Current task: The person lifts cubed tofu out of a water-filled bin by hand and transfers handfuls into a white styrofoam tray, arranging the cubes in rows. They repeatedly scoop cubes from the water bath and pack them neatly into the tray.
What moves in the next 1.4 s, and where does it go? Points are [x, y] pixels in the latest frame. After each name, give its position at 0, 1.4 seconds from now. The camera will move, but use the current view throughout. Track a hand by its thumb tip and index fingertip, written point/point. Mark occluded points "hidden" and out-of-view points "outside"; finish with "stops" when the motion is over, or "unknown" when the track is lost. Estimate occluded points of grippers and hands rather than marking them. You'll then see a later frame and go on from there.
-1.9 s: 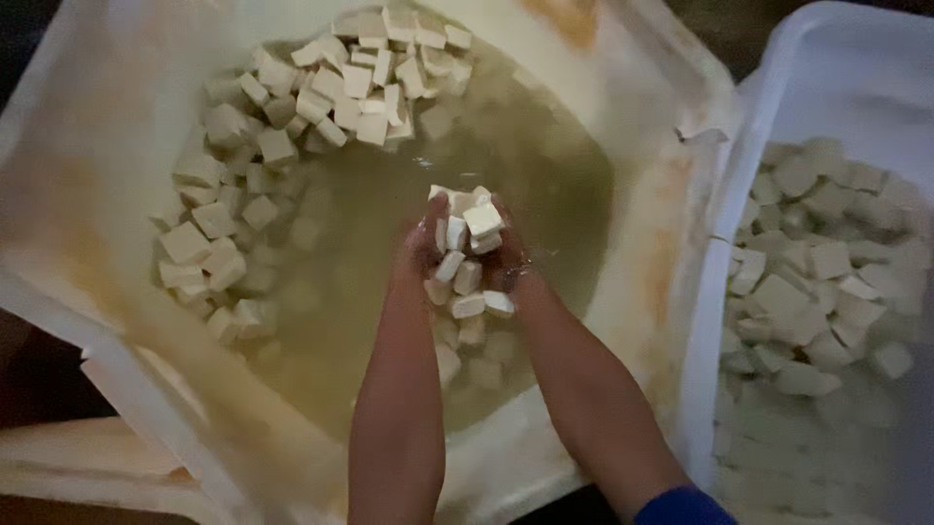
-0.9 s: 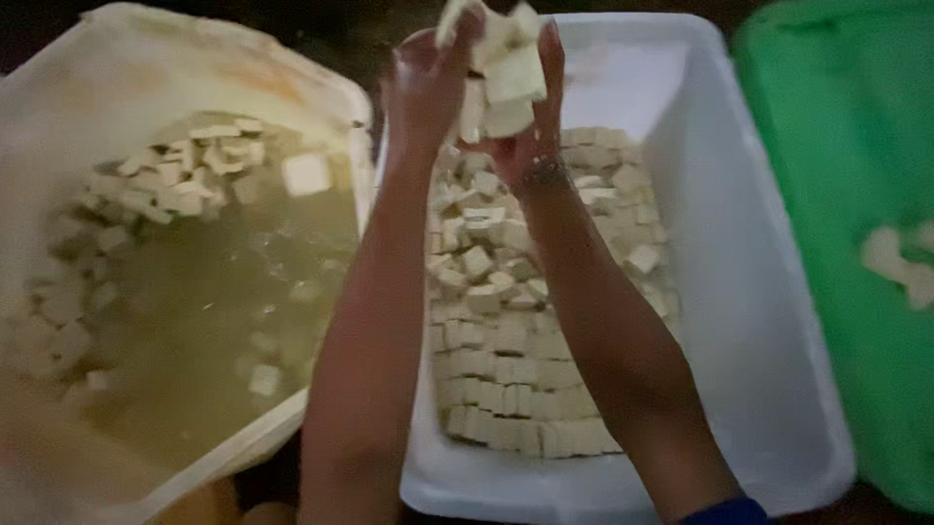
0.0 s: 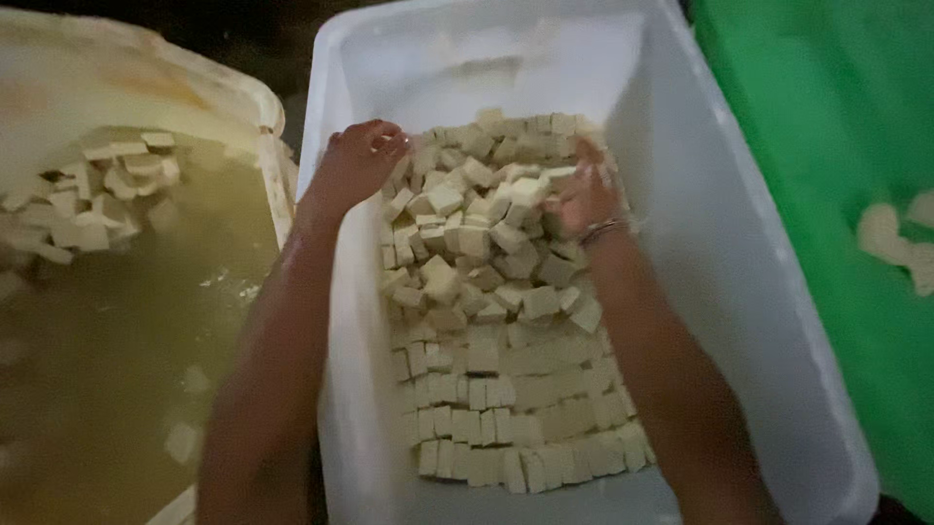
right hand: [541, 168]/[549, 150] [502, 256]/[492, 232]

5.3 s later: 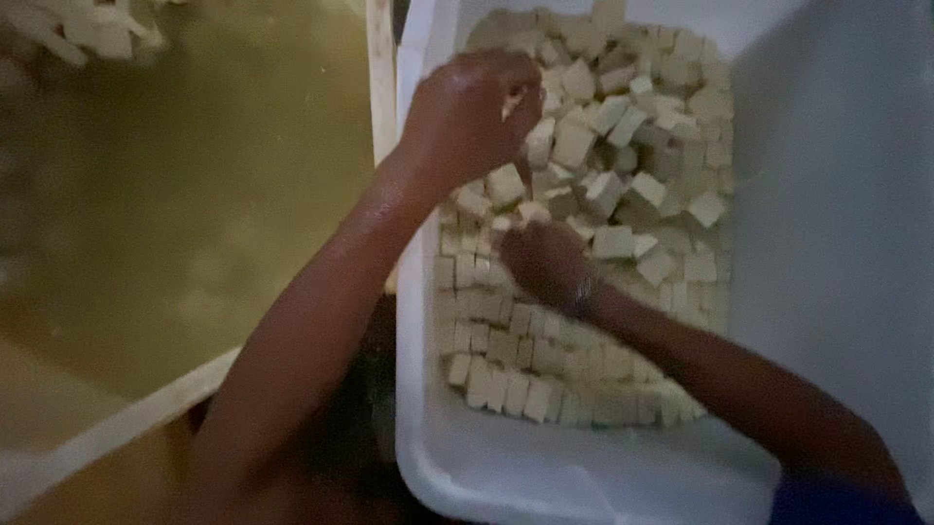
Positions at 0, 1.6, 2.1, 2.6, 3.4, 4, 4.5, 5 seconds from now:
small stack of tofu cubes: [517, 222] [465, 329] [459, 373] [452, 380] [471, 392] stops
small stack of tofu cubes: hidden hidden hidden hidden [572, 162] [571, 145] [545, 171] [525, 210]
right hand: [507, 272]/[522, 266] [467, 343]/[463, 327] [460, 396]/[456, 370] [454, 411]/[453, 384] [564, 187]/[583, 148] [567, 159]/[584, 133] [541, 197]/[547, 161] [511, 240]/[523, 207]

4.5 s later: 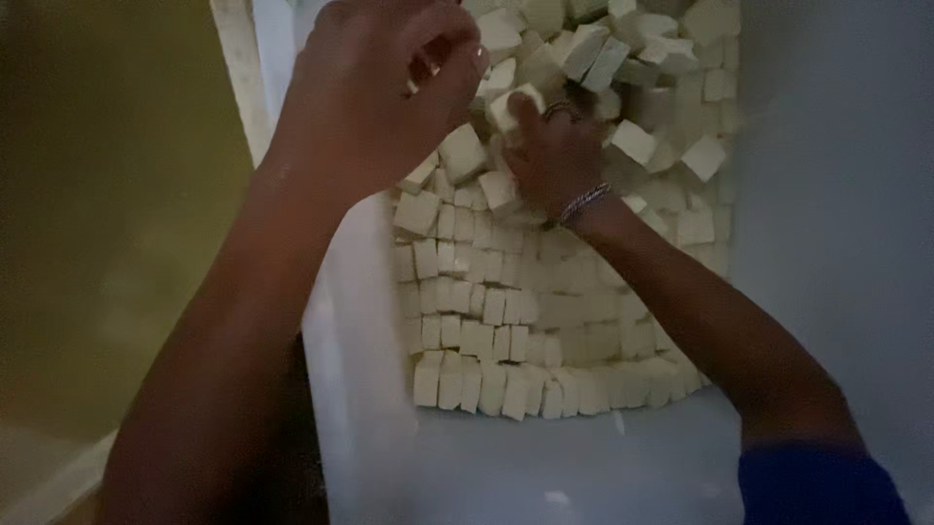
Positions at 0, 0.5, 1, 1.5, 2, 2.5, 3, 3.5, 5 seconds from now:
small stack of tofu cubes: [517, 112] [491, 166] [486, 133] [508, 157] [533, 183] [560, 212] [690, 332] [694, 358] [693, 345]
left hand: [469, 52]/[467, 41] [474, 50]/[466, 39] [483, 50]/[477, 33] [484, 52]/[475, 32] [490, 55]/[474, 32] [472, 76]/[449, 61] [471, 110]/[452, 92] [455, 109]/[443, 93] [460, 95]/[460, 71]
right hand: [515, 145]/[518, 100] [484, 201]/[493, 161] [466, 148]/[499, 94] [439, 170]/[459, 118] [445, 149]/[465, 88] [562, 260]/[556, 152] [710, 331]/[646, 310] [659, 359]/[648, 337] [605, 185]/[620, 133]

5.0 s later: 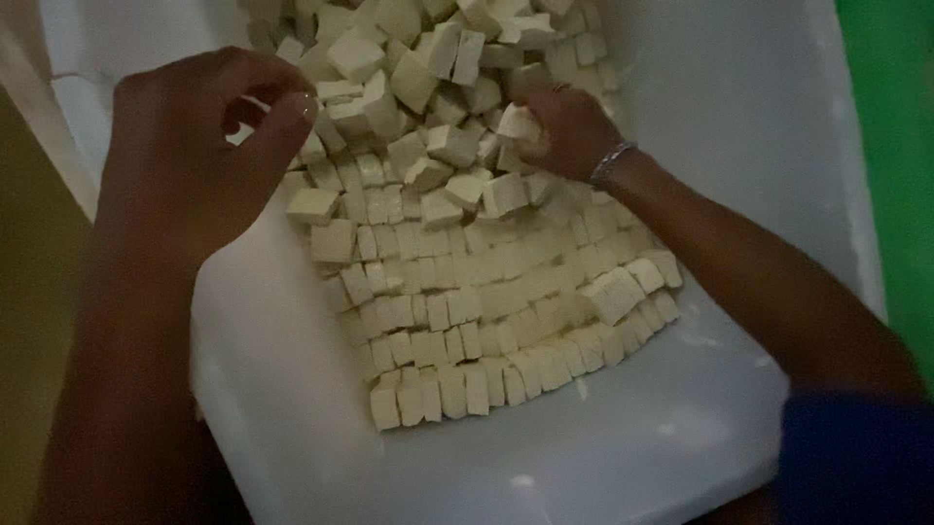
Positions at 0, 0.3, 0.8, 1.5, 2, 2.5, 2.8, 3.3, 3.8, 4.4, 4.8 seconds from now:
small stack of tofu cubes: [518, 125] [497, 188] [517, 134] [512, 149] [513, 162] [552, 149] [507, 175] [485, 193] [512, 305] [547, 328] [540, 313]
left hand: [303, 100]/[299, 76] [302, 97]/[297, 72] [307, 93]/[301, 68] [307, 96]/[300, 70] [314, 91]/[300, 71] [315, 98]/[299, 79] [313, 101]/[298, 78] [316, 103]/[294, 80] [292, 111]/[280, 105] [295, 108]/[277, 83] [302, 111]/[285, 74]
right hand: [518, 157]/[516, 104] [522, 210]/[507, 192] [529, 144]/[538, 107] [515, 165]/[518, 115] [523, 209]/[524, 141] [561, 180]/[570, 110] [521, 203]/[522, 148] [506, 225]/[491, 177] [554, 331]/[515, 298] [590, 359]/[525, 334] [574, 142]/[577, 94]

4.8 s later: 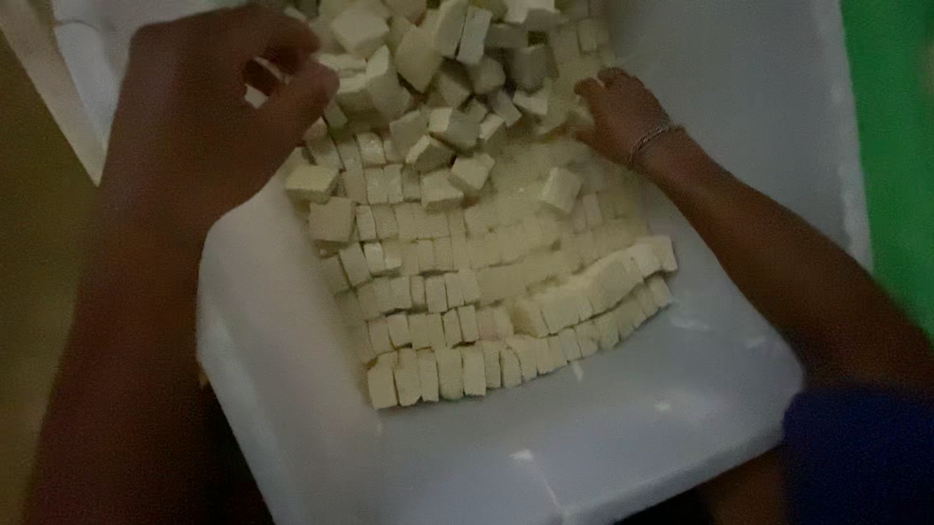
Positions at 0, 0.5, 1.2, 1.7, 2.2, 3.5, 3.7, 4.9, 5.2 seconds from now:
small stack of tofu cubes: [587, 108] [554, 183] outside outside outside [472, 311] [470, 320] [480, 313] [480, 313]
small stack of tofu cubes: hidden hidden hidden hidden hidden hidden hidden [423, 33] [453, 7]
left hand: [317, 82]/[301, 42] [324, 77]/[302, 44] [329, 75]/[312, 34] [331, 79]/[314, 42] [338, 69]/[320, 37] [331, 53]/[309, 64] [329, 55]/[316, 48] [347, 58]/[331, 36] [349, 57]/[329, 38]
right hand: [575, 133]/[580, 85] [558, 207]/[558, 183] [557, 31]/[582, 7] [511, 38]/outside [450, 2]/outside [523, 347]/[464, 322] [529, 354]/[465, 330] [443, 67]/[442, 6] [474, 42]/outside

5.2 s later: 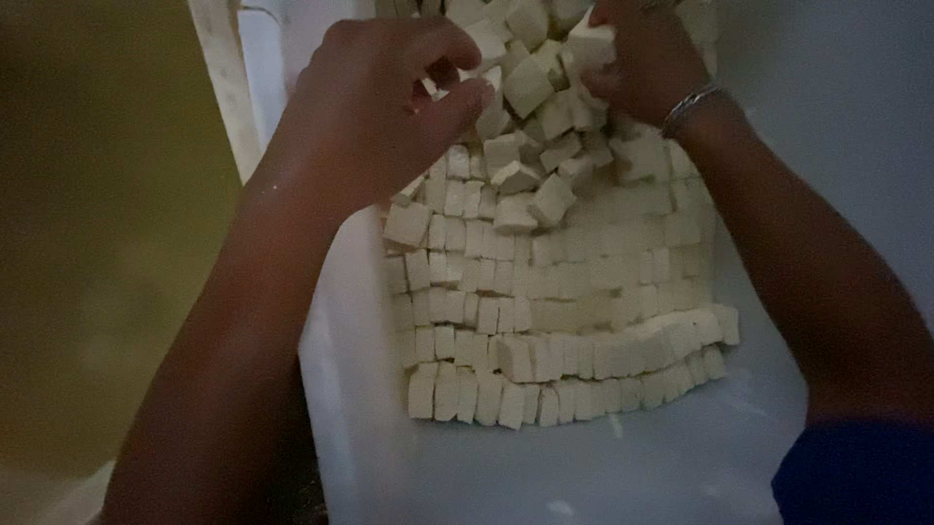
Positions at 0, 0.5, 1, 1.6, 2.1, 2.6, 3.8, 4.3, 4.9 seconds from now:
small stack of tofu cubes: [590, 47] [604, 38] [522, 75] [553, 101] [458, 355] [451, 350] [457, 358] stops
small stack of tofu cubes: [552, 201] [552, 201] [552, 201] [552, 201] [552, 201] [552, 201] [537, 206] [513, 213] [484, 231]
right hand: [581, 77]/[592, 24] [590, 76]/[620, 13] [500, 110]/[523, 59] [541, 155]/[563, 81] [499, 375]/[463, 337] [485, 390]/[449, 349] [539, 232]/[543, 192] [535, 232]/[534, 189] [489, 263]/[488, 222]

